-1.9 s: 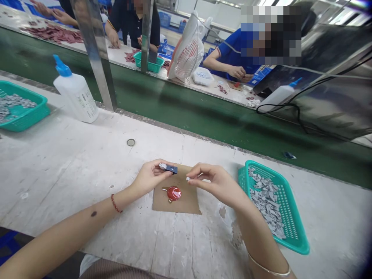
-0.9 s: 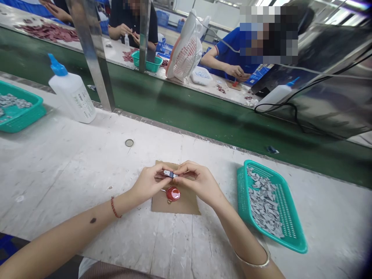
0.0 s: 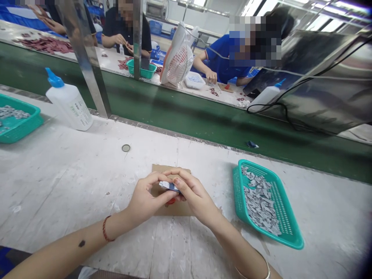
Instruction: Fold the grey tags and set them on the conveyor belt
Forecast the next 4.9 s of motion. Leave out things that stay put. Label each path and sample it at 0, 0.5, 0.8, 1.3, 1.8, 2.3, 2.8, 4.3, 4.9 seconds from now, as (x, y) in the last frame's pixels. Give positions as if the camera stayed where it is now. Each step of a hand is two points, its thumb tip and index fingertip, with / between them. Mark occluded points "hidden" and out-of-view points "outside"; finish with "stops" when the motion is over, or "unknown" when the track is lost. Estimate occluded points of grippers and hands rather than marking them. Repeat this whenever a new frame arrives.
blue and grey toy piece: (169, 186) (172, 186) (186, 188) (162, 122) (158, 118) (155, 115) (155, 115) hidden hidden
blue and grey toy piece: (253, 145) (253, 145) (253, 145) (253, 145) (253, 145) (248, 138) (256, 141) (174, 173) (165, 172)
small grey tag: hidden hidden hidden hidden hidden hidden (250, 186) (239, 178) (173, 194)
left hand: (177, 190)/(174, 186) (175, 189)/(176, 185) (178, 188)/(175, 182) (161, 123)/(157, 121) unknown
right hand: (173, 176)/(163, 175) (172, 177)/(162, 174) (196, 172)/(177, 171) (255, 192)/(250, 191) (253, 190)/(253, 191) (253, 191)/(252, 191) (252, 190)/(248, 188) (240, 179)/(238, 177) (180, 196)/(171, 200)

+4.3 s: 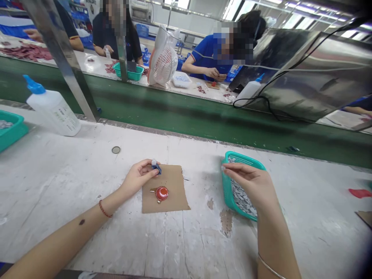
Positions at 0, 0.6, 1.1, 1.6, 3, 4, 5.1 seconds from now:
blue and grey toy piece: (156, 167) (157, 167) (158, 168) (158, 167) (161, 173) (166, 181) (145, 145)
small grey tag: (223, 168) (162, 189) (163, 190) (161, 190) (160, 174) (163, 181) hidden
left hand: (160, 170)/(160, 165) (159, 170)/(160, 167) (159, 171)/(160, 167) (159, 171)/(159, 167) (162, 177)/(159, 175) (164, 182)/(165, 180) (156, 143)/(153, 143)
right hand: (224, 169)/(223, 168) (169, 190)/(161, 195) (170, 193)/(162, 196) (168, 192)/(161, 196) (164, 174)/(159, 174) (163, 186)/(154, 171) (237, 164)/(232, 166)

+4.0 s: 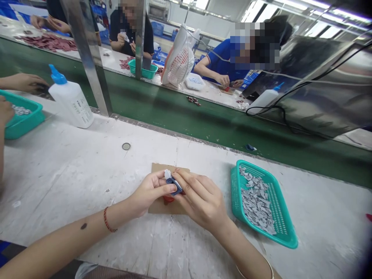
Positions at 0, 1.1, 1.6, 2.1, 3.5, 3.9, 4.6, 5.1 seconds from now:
blue and grey toy piece: (173, 183) (152, 144) (148, 118) (130, 111) (130, 111) (130, 111) (130, 111) hidden
blue and grey toy piece: (251, 148) (251, 148) (251, 148) (251, 148) (163, 170) (160, 172) (159, 174) (163, 178)
small grey tag: hidden hidden hidden hidden (177, 190) (175, 193) (175, 190) (175, 176)
left hand: (178, 186)/(177, 183) (169, 145)/(166, 144) (161, 117)/(159, 115) (215, 137)/(214, 132) (161, 170)/(162, 166) (162, 175)/(162, 170) (163, 178)/(160, 172) (166, 182)/(164, 178)
right hand: (176, 190)/(169, 174) (250, 175)/(243, 175) (247, 185)/(240, 184) (248, 184)/(244, 181) (181, 190)/(178, 193) (179, 192)/(176, 197) (179, 190)/(177, 194) (178, 177)/(176, 178)

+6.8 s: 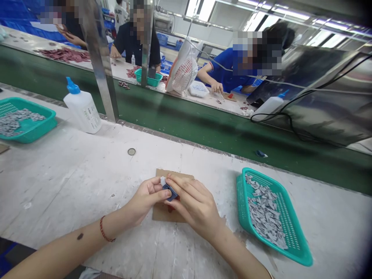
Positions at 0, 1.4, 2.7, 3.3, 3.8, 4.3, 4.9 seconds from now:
blue and grey toy piece: (169, 190) (200, 189) (232, 131) stops
blue and grey toy piece: (262, 154) (262, 154) (262, 154) (248, 141) (203, 170) (173, 174) (168, 175)
small grey tag: hidden hidden hidden (256, 185) (255, 182) (184, 196) (174, 200)
left hand: (173, 190)/(174, 187) (185, 182)/(182, 173) (221, 144)/(224, 140) (222, 138)/(223, 140) (183, 167)/(183, 164) (173, 176)/(171, 173) (173, 177)/(173, 176)
right hand: (169, 198)/(164, 181) (241, 184)/(231, 176) (260, 188)/(250, 181) (257, 189)/(251, 186) (256, 184)/(253, 181) (187, 194)/(183, 197) (177, 199)/(172, 209)

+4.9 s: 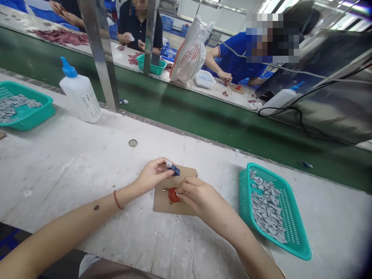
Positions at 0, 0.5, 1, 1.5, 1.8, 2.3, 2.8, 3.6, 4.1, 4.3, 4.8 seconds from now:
blue and grey toy piece: (173, 168) (172, 169) (173, 172) (174, 173) (173, 173) (176, 172) (186, 186) (202, 180) (195, 121) (199, 120) (220, 121)
small grey tag: (177, 193) (180, 192) (187, 175) (179, 173) (177, 175) (180, 174) (182, 176) (187, 178) hidden hidden hidden
left hand: (177, 170)/(176, 169) (176, 172)/(175, 169) (177, 175)/(177, 172) (178, 178)/(177, 173) (178, 177)/(177, 174) (179, 176)/(177, 173) (187, 188)/(182, 184) (185, 176)/(184, 172) (169, 120)/(166, 116) (170, 117)/(170, 116) (199, 122)/(198, 122)
right hand: (180, 193)/(174, 202) (185, 190)/(180, 195) (188, 174)/(185, 173) (180, 174)/(178, 173) (179, 176)/(177, 174) (185, 166)/(181, 171) (185, 173)/(181, 176) (203, 167)/(190, 166) (264, 191)/(255, 185) (264, 194)/(255, 189) (257, 191)/(256, 188)

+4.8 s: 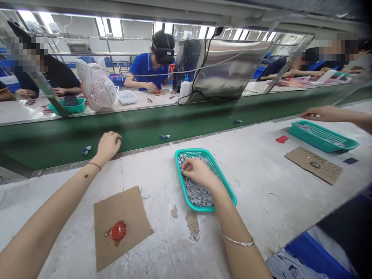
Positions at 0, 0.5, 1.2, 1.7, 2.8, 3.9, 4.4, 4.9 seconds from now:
blue and grey toy piece: (166, 137) (160, 137) (72, 197) (38, 271) outside (111, 138) hidden hidden
small grey tag: hidden (182, 171) (167, 161) (106, 232) (59, 269) hidden hidden hidden
white glue bottle with blue cap: outside outside outside outside outside outside outside (85, 182)
left hand: (119, 141)/(122, 140) (161, 141)/(163, 139) (99, 187)/(102, 184) (78, 256)/(85, 241) (69, 267)/(72, 258) outside (18, 193)/(4, 183) (88, 209)/(92, 179)
right hand: (184, 172)/(182, 170) (182, 171)/(182, 171) (166, 166)/(166, 162) (110, 229)/(107, 237) (60, 267)/(58, 268) (118, 142)/(121, 137) unknown

